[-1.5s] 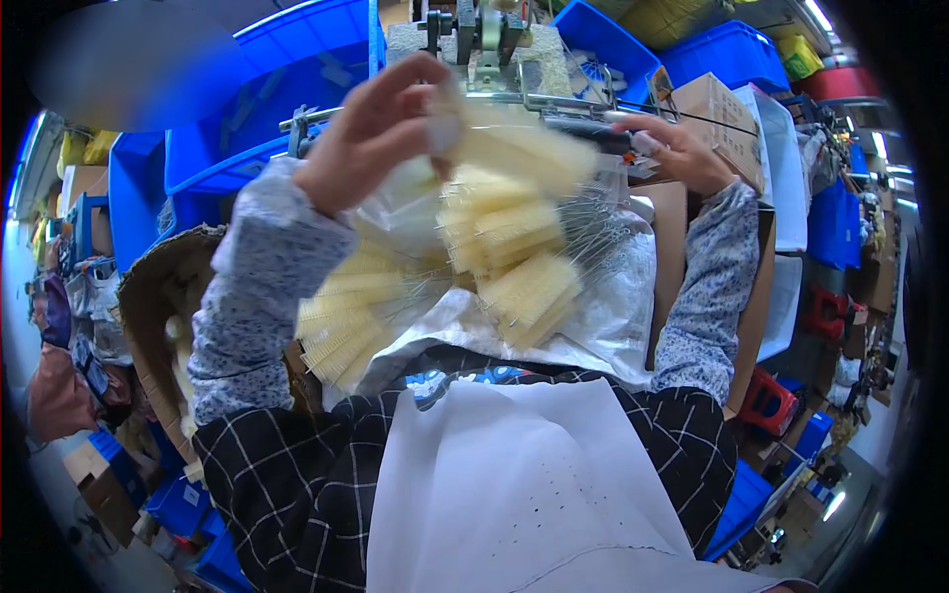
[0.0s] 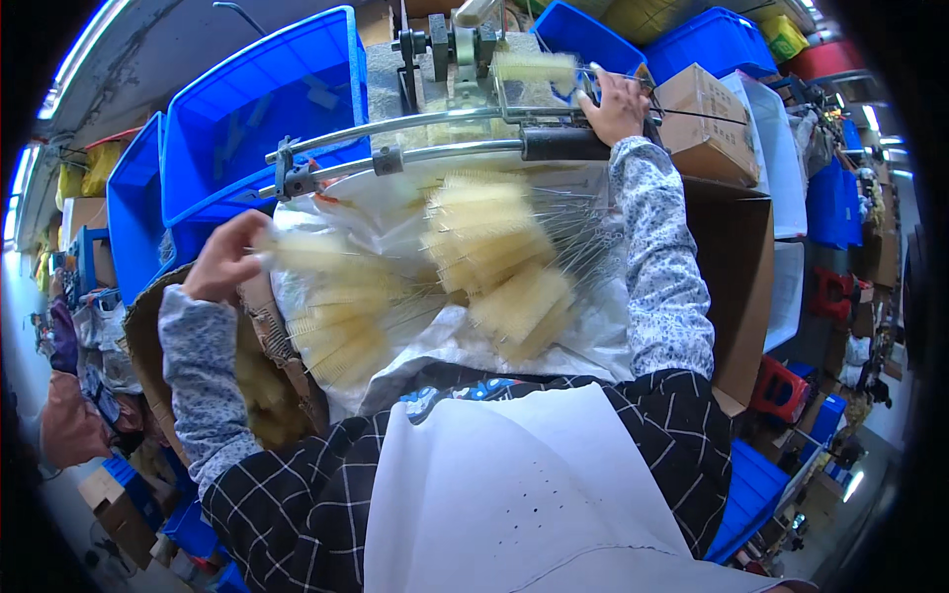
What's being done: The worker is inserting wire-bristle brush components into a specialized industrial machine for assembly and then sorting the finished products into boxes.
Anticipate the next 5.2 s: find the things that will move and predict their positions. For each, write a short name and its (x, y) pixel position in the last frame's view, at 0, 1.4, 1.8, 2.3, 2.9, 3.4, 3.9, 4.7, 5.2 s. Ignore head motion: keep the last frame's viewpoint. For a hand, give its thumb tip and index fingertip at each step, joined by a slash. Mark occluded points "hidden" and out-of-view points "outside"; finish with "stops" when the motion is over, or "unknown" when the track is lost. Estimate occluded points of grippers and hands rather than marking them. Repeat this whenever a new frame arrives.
sliding machine carriage with black sleeve: (564, 141) (557, 140) (540, 147) (540, 147) (540, 147) (540, 147) (555, 144) (432, 153) (548, 143)
yellow bristle wire brush: (538, 68) (529, 66) (573, 114) hidden hidden hidden hidden hidden hidden
yellow bristle wire brush: (314, 252) (232, 219) (407, 235) (501, 111) (521, 80) (519, 83) (534, 71) (432, 77) (522, 71)
yellow bristle wire brush: hidden hidden hidden hidden (345, 283) (301, 265) (283, 253) (213, 210) (200, 211)
left hand: (270, 262)/(275, 236) (136, 252)/(152, 185) (304, 246)/(338, 146) (372, 267)/(366, 204) (321, 307)/(324, 282) (255, 284)/(253, 253) (236, 272)/(235, 237) (137, 242)/(134, 196) (117, 257)/(119, 202)
right hand: (577, 92)/(586, 66) (592, 75)/(595, 66) (634, 131)/(622, 120) (520, 134)/(504, 118) (545, 91)/(532, 75) (546, 91)/(533, 75) (573, 88)/(573, 60) (477, 94)/(482, 72) (567, 93)/(573, 75)

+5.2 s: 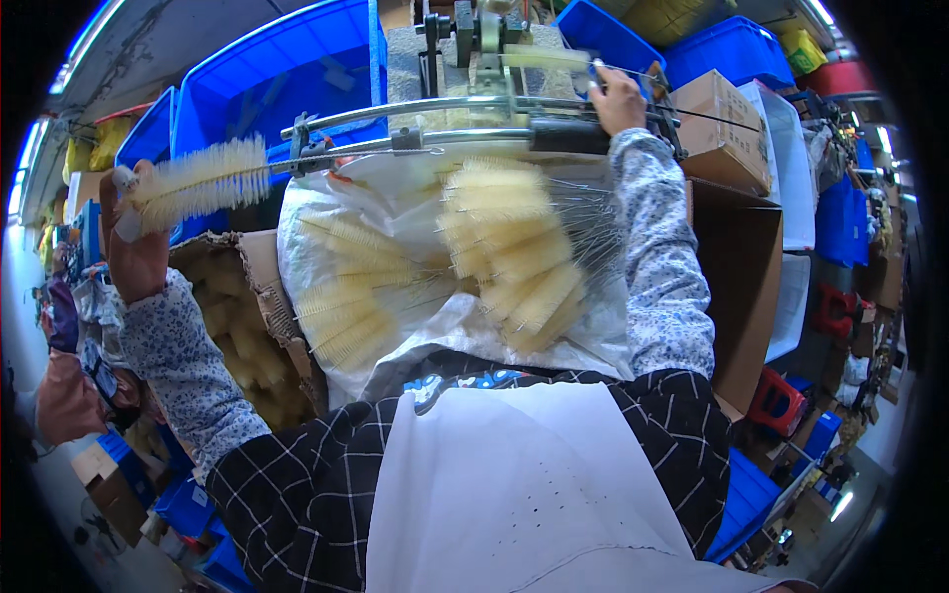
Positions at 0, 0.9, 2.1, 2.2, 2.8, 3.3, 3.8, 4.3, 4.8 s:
yellow bristle wire brush: (208, 179) (492, 162) (546, 61) (546, 63) (546, 65) (560, 88) (566, 152) (555, 69) (543, 67)
left hand: (118, 225)/(124, 169) (457, 199)/(448, 132) (323, 227)/(320, 196) (321, 230)/(317, 201) (338, 242)/(336, 214) (429, 165)/(428, 144) (509, 157)/(513, 147) (406, 157)/(412, 119) (367, 155)/(371, 135)
right hand: (592, 86)/(598, 68) (532, 168)/(515, 145) (574, 71)/(552, 55) (575, 71)/(553, 55) (574, 72)/(553, 56) (590, 102)/(570, 82) (584, 178)/(585, 127) (588, 88)/(573, 65) (574, 83)/(560, 63)

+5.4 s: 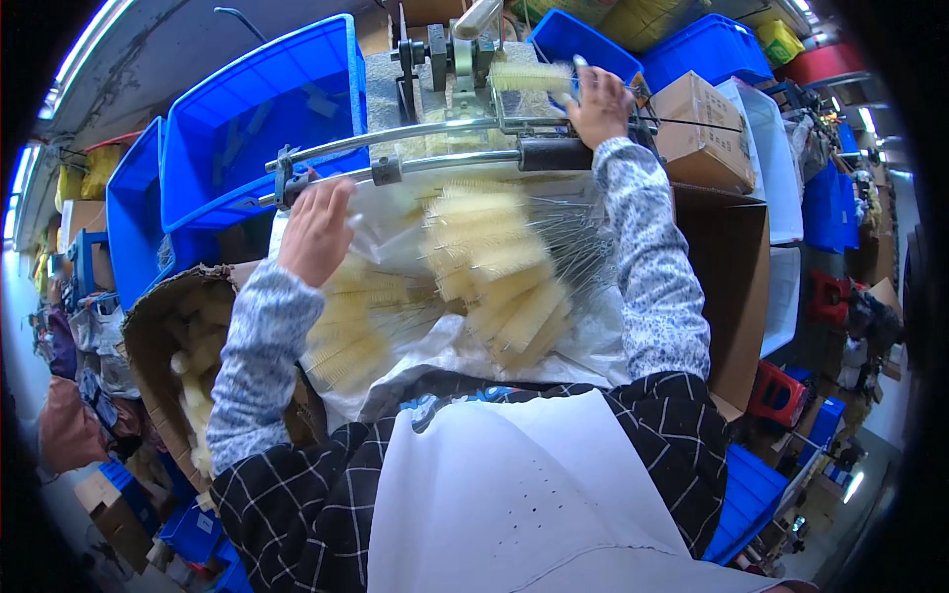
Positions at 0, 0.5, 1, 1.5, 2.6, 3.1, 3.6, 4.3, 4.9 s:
sliding machine carriage with black sleeve: (556, 151) (520, 149) (450, 154) (560, 149) (555, 157) (555, 157) (555, 157) (558, 154) (469, 160)
yellow bristle wire brush: (532, 77) (497, 74) (434, 79) (530, 74) (533, 167) hidden hidden hidden hidden
yellow bristle wire brush: hidden (337, 273) (340, 269) (217, 256) (468, 235) (537, 85) (519, 86) (530, 78) (452, 79)
yellow bristle wire brush: hidden hidden hidden hidden hidden hidden (377, 289) (294, 244) (240, 217)
left hand: (345, 221)/(347, 187) (309, 295)/(319, 255) (304, 280)/(318, 250) (154, 287)/(152, 239) (404, 252)/(418, 202) (370, 277)/(360, 231) (354, 308)/(358, 272) (252, 251)/(248, 220) (186, 229)/(180, 199)
right hand: (569, 95)/(576, 64) (544, 97)/(550, 76) (483, 97)/(490, 74) (583, 84)/(585, 69) (636, 158)/(611, 147) (556, 108)/(545, 92) (549, 97)/(537, 80) (575, 103)/(586, 77) (496, 98)/(504, 77)

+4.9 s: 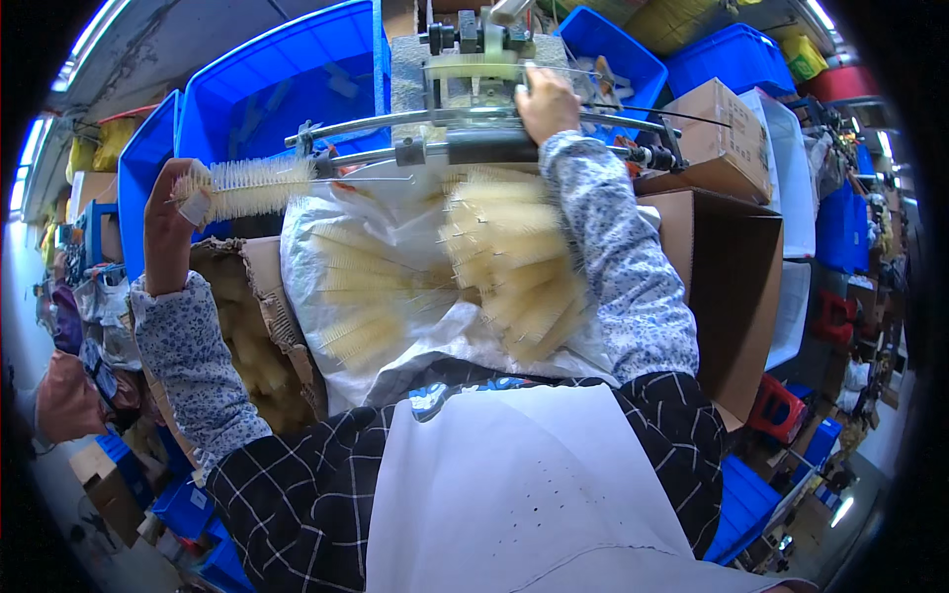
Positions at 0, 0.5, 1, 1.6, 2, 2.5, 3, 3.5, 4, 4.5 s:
sliding machine carriage with black sleeve: (491, 144) (551, 145) (571, 148) (571, 148) (571, 148) (571, 148) (579, 147) (539, 144) (492, 141) (584, 142)
yellow bristle wire brush: (477, 67) (527, 71) (562, 76) hidden hidden hidden hidden hidden hidden hidden
yellow bristle wire brush: (255, 187) (225, 171) (366, 144) (563, 102) (538, 78) (533, 73) (560, 72) (518, 67) (476, 65) (556, 67)
yellow bristle wire brush: hidden hidden hidden hidden hidden hidden (349, 250) (310, 233) (271, 186) (270, 148)
left hand: (199, 195)/(196, 165) (147, 192)/(143, 161) (279, 135)/(301, 78) (544, 194)/(522, 125) (525, 298)/(524, 224) (436, 260)/(439, 202) (319, 266)/(324, 231) (285, 235)/(286, 211) (214, 193)/(216, 155) (177, 179)/(187, 123)
right hand: (521, 88)/(529, 69) (573, 95)/(581, 77) (638, 90)/(630, 84) (571, 124)/(557, 102) (569, 91)/(555, 73) (566, 82)/(544, 67) (600, 101)/(611, 76) (565, 94)/(572, 75) (525, 88)/(532, 68) (614, 78)/(613, 66)

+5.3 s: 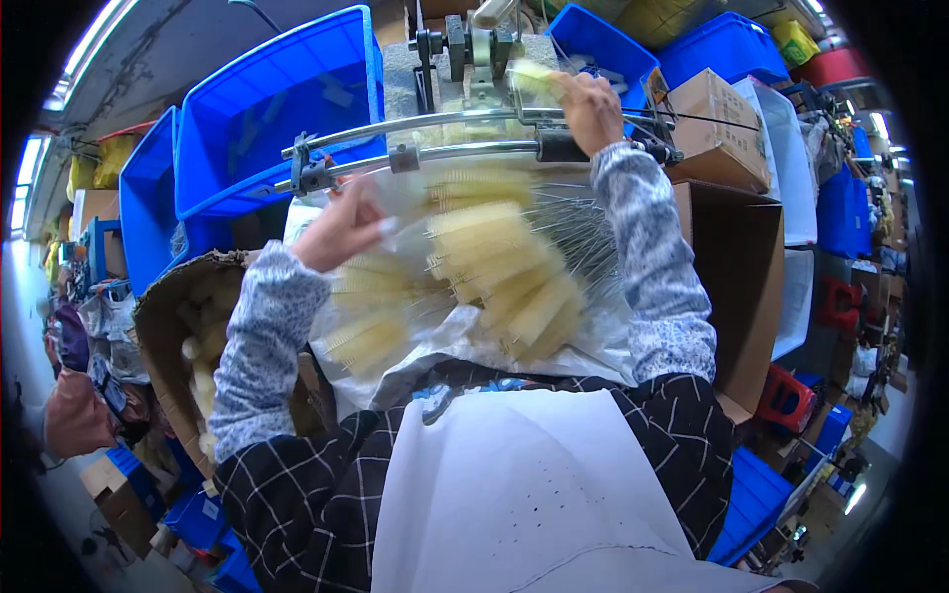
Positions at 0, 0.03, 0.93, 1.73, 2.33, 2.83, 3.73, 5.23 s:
sliding machine carriage with black sleeve: (562, 144) (562, 144) (562, 144) (478, 143) (554, 138) (551, 143) (551, 143) (478, 146)
yellow bristle wire brush: (535, 79) (538, 78) (526, 69) (457, 68) (529, 65) (567, 77) hidden hidden
yellow bristle wire brush: hidden hidden (349, 261) (231, 214) (262, 197) (382, 173) (521, 76) (463, 70)
yellow bristle wire brush: hidden hidden hidden (364, 264) (364, 264) (364, 264) (371, 278) (221, 229)
left hand: (390, 227)/(383, 183) (373, 250)/(369, 204) (311, 266)/(319, 238) (153, 250)/(145, 195) (180, 224)/(181, 167) (301, 159)/(322, 111) (343, 290)/(357, 255) (152, 244)/(147, 204)
right hand: (539, 109)/(528, 92) (553, 100)/(540, 83) (558, 82)/(552, 55) (504, 86)/(511, 64) (575, 88)/(581, 70) (637, 99)/(628, 93) (549, 89)/(535, 73) (511, 88)/(517, 68)

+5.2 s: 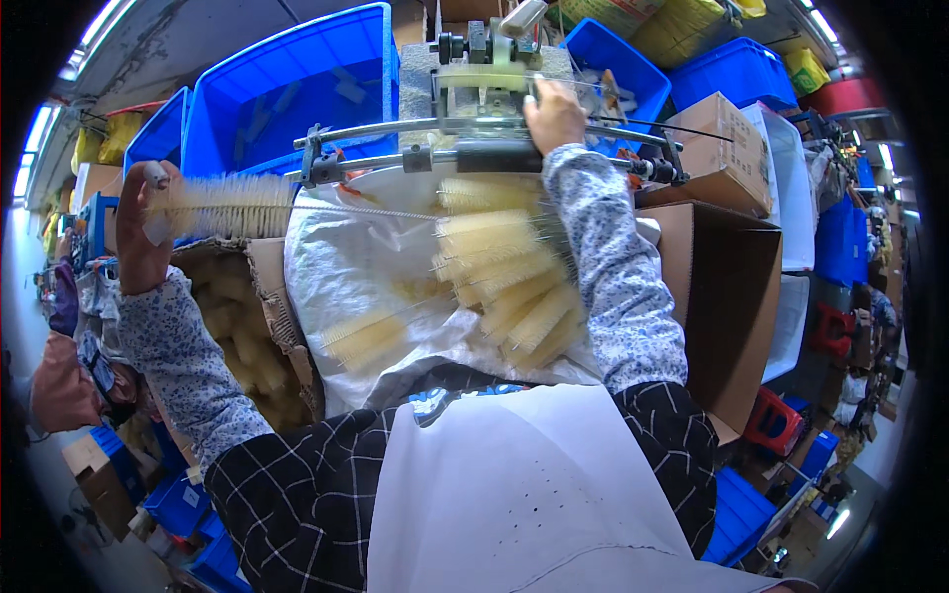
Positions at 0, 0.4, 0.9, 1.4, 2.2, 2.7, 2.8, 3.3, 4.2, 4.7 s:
sliding machine carriage with black sleeve: (498, 153) (531, 149) (594, 163) (594, 163) (594, 163) (594, 163) (582, 160) (541, 154) (592, 155) (593, 158)
yellow bristle wire brush: (486, 77) (511, 75) (566, 83) hidden hidden hidden hidden hidden hidden hidden
yellow bristle wire brush: (237, 206) (277, 184) (359, 176) (512, 155) (544, 88) (550, 83) (562, 85) (522, 79) (571, 82) (589, 110)
yellow bristle wire brush: hidden hidden hidden hidden (367, 299) (357, 270) (350, 266) (272, 234) (230, 178) (380, 181)
small bunch of yellow brushes: (366, 339) (366, 339) (366, 339) (366, 339) (371, 311) (364, 288) (355, 273) stops
left hand: (166, 213)/(165, 173) (193, 190)/(204, 138) (273, 166)/(287, 110) (498, 168)/(482, 112) (348, 314)/(360, 274) (326, 282)/(335, 252) (321, 275)/(327, 248) (244, 236)/(237, 201) (155, 199)/(150, 158) (300, 158)/(316, 99)
right hand: (531, 100)/(540, 80) (557, 101)/(566, 81) (631, 97)/(632, 89) (530, 173)/(511, 156) (569, 102)/(559, 86) (584, 103)/(586, 72) (604, 114)/(617, 83) (566, 104)/(574, 85) (608, 105)/(613, 95) (658, 138)/(647, 125)

